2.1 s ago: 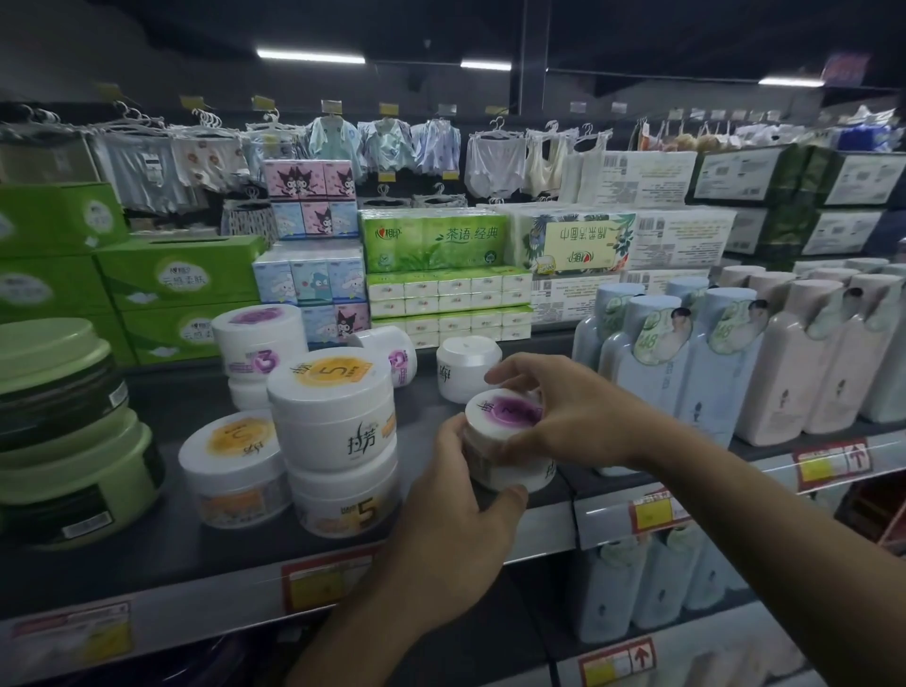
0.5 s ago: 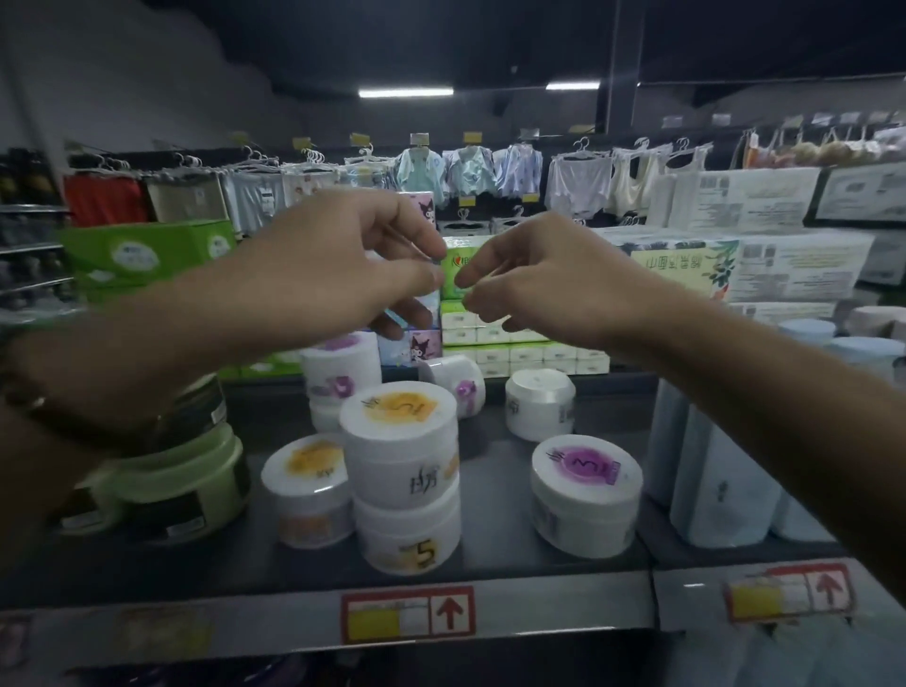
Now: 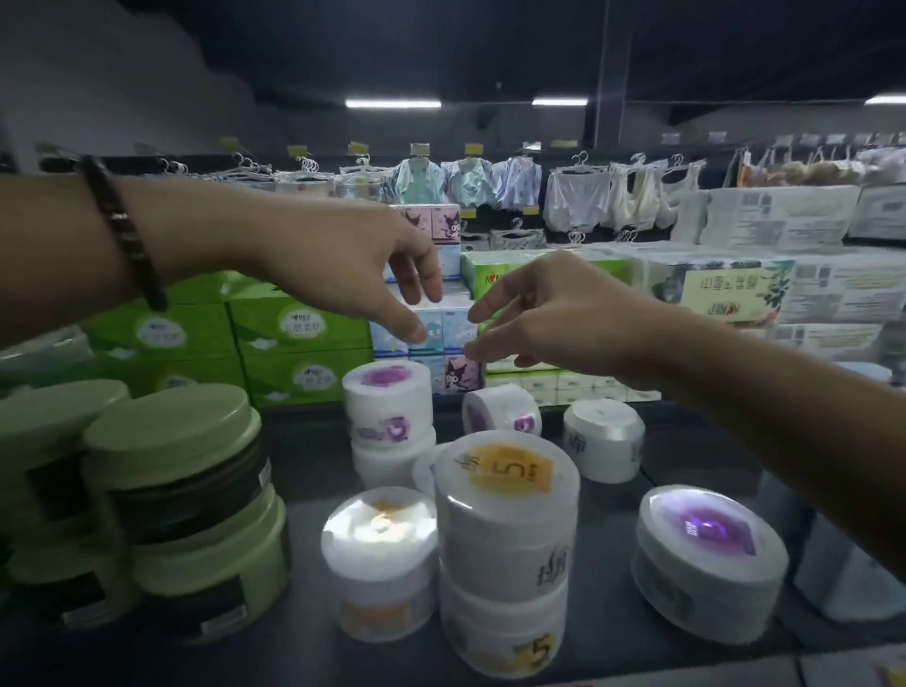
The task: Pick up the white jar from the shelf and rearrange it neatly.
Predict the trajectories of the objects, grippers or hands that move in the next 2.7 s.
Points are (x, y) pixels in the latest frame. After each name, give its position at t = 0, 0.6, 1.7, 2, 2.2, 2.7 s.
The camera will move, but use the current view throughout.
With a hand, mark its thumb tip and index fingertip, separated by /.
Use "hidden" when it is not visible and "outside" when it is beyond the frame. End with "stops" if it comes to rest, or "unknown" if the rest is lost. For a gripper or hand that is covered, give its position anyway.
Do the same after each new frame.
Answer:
white jar with purple label: (388, 402) (387, 400) (466, 335) (555, 339) (620, 360) (714, 439)
left hand: (434, 341)/(441, 304) (366, 421)/(410, 354) (460, 351)/(487, 303) unknown
right hand: (464, 353)/(474, 331) (390, 401)/(406, 354) (481, 336)/(480, 292) (581, 337)/(570, 277) (649, 363)/(631, 290) (735, 458)/(723, 363)

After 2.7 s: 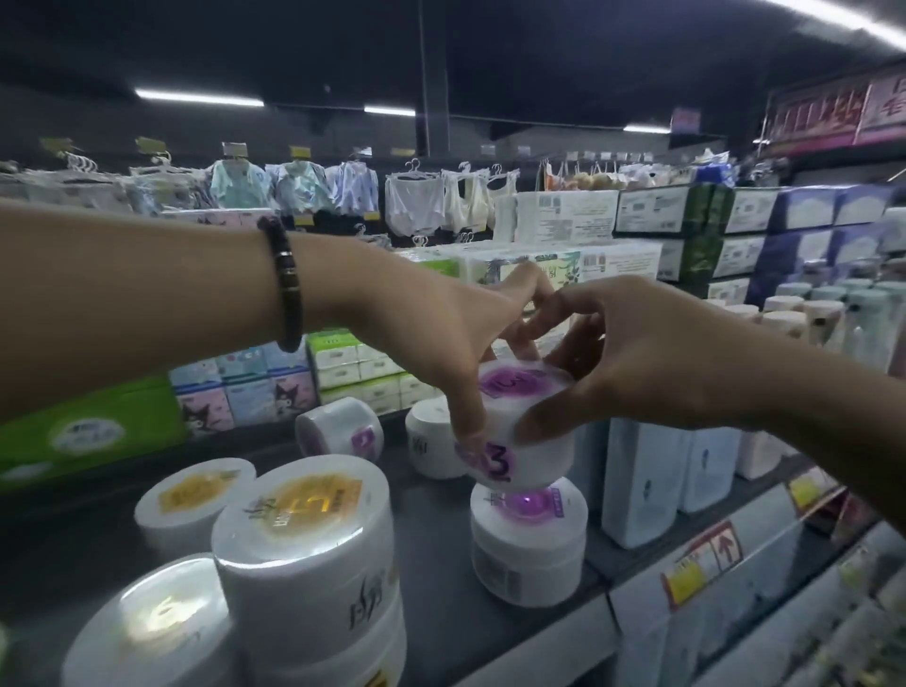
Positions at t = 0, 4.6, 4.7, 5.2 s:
white jar with purple label: (515, 424) (534, 464) stops
left hand: (491, 458)/(552, 333) (346, 483)/(371, 485) (349, 471)/(375, 470) (358, 430)/(343, 387)
right hand: (529, 439)/(517, 349) (396, 510)/(408, 465) (397, 522)/(408, 459) (393, 484)/(444, 437)

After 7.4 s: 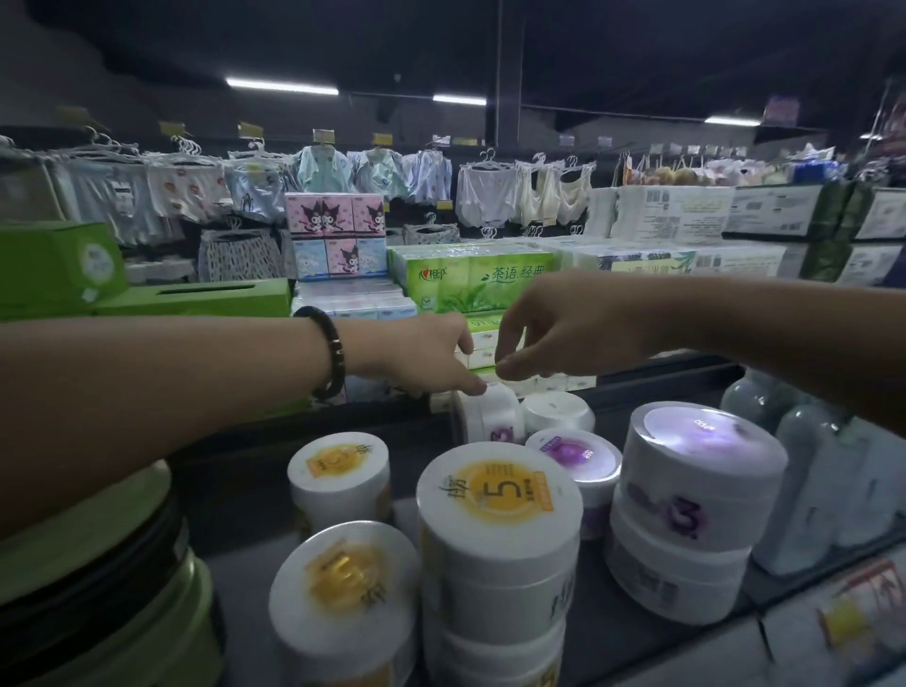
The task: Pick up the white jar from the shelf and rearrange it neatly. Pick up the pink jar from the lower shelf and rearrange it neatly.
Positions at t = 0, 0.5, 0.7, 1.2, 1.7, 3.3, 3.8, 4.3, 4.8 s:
left hand: (488, 389)/(468, 350) (480, 379)/(448, 375) (476, 371)/(443, 371) (523, 340)/(514, 348) (690, 536)/(668, 517) outside unknown
right hand: (490, 364)/(501, 369) (478, 354)/(493, 365) (479, 335)/(495, 351) (516, 294)/(534, 350) (718, 519)/(651, 494) outside outside outside outside

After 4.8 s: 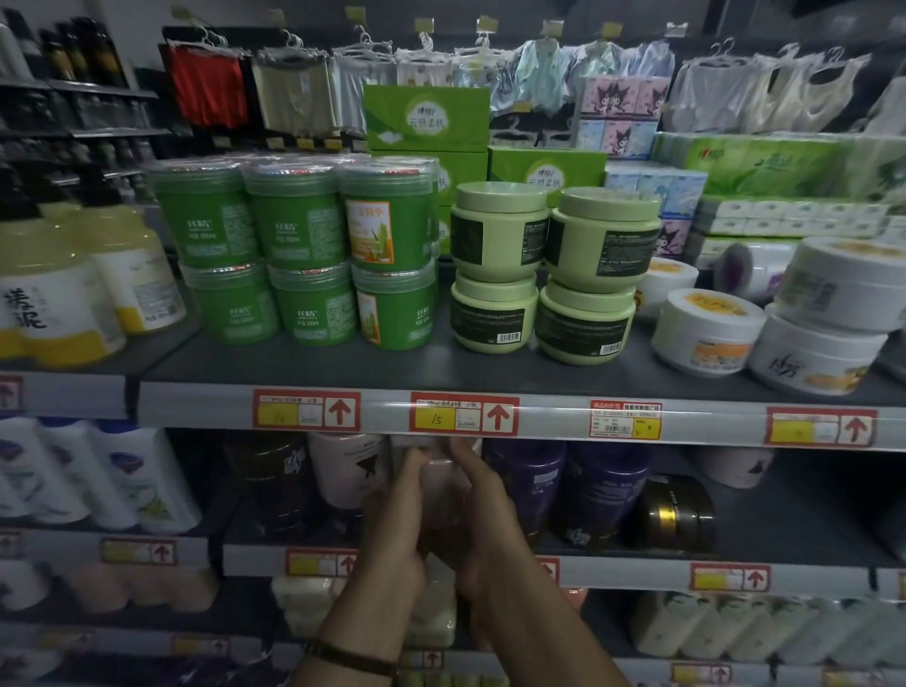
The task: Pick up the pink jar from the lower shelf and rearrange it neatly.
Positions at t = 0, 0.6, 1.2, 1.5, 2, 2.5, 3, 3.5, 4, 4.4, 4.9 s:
pink jar: (437, 484) (425, 501) (530, 538) (644, 556) (788, 562) (831, 528) (815, 502) (792, 499) (790, 503) (795, 502) (804, 510)
left hand: (426, 446)/(432, 461) (403, 487)/(424, 492) (515, 531)/(496, 535) (652, 548)/(603, 545) (844, 553)/(765, 554) (905, 527)/(847, 536) (865, 481)/(828, 496) (836, 481)/(805, 493) (831, 480)/(794, 494) (828, 490)/(814, 498) (828, 523)/(817, 533)
right hand: (438, 440)/(446, 467) (426, 513)/(414, 515) (545, 584)/(522, 560) (698, 596)/(643, 586) (861, 578)/(815, 601) outside/(886, 557) outside/(902, 513) (881, 496)/(854, 518) (891, 497)/(867, 521) (904, 503)/(892, 509) (844, 547)/(824, 540)

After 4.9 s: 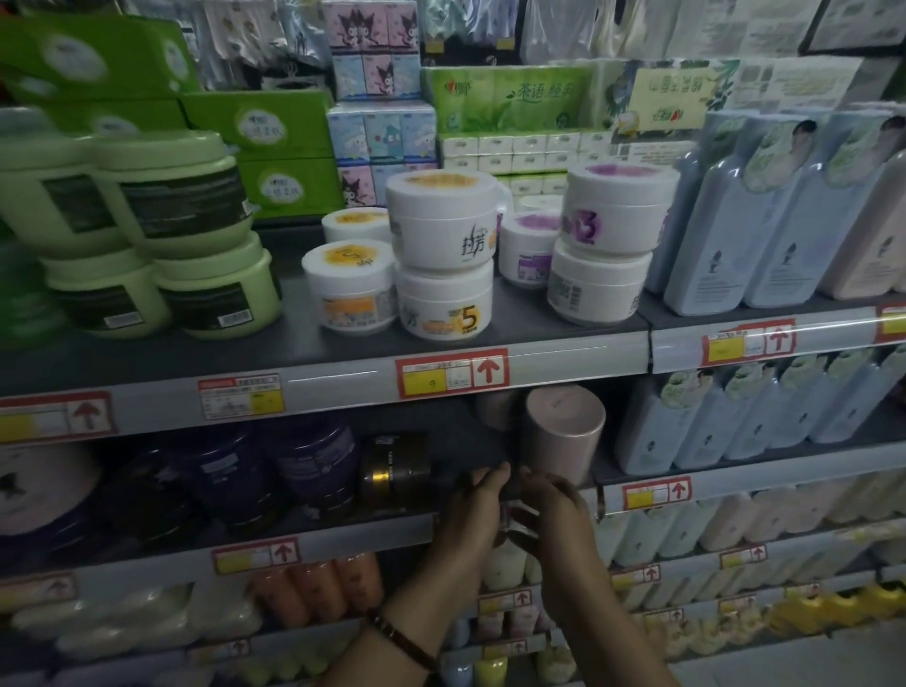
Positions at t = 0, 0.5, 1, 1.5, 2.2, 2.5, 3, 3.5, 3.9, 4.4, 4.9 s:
pink jar: (40, 489) (40, 489) (40, 489) (40, 489) (48, 489) (51, 490) (57, 489) (36, 502) (18, 512) outside (45, 561)
left hand: (507, 459)/(516, 469) (343, 505)/(357, 509) (119, 540)/(147, 537) outside/(7, 557) outside outside outside outside outside outside outside
right hand: (523, 479)/(515, 475) (386, 502)/(386, 502) (177, 522)/(204, 519) (95, 527)/(110, 523) (10, 457)/(32, 455) (12, 432)/(29, 449) outside/(19, 457) outside outside outside outside

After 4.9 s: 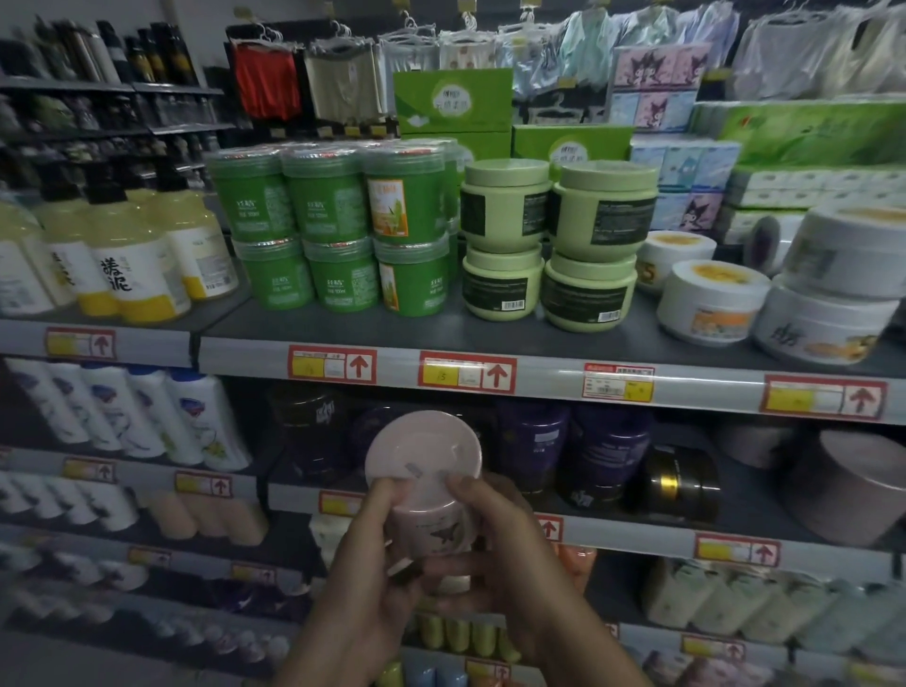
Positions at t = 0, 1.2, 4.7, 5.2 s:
pink jar: (426, 483) (722, 535) (806, 465) (803, 468)
left hand: (419, 481)/(438, 488) (727, 537)/(768, 560) (803, 478)/(815, 498) (808, 494)/(828, 517)
right hand: (451, 475)/(454, 471) (761, 590)/(702, 573) (805, 485)/(784, 485) (806, 503)/(789, 508)

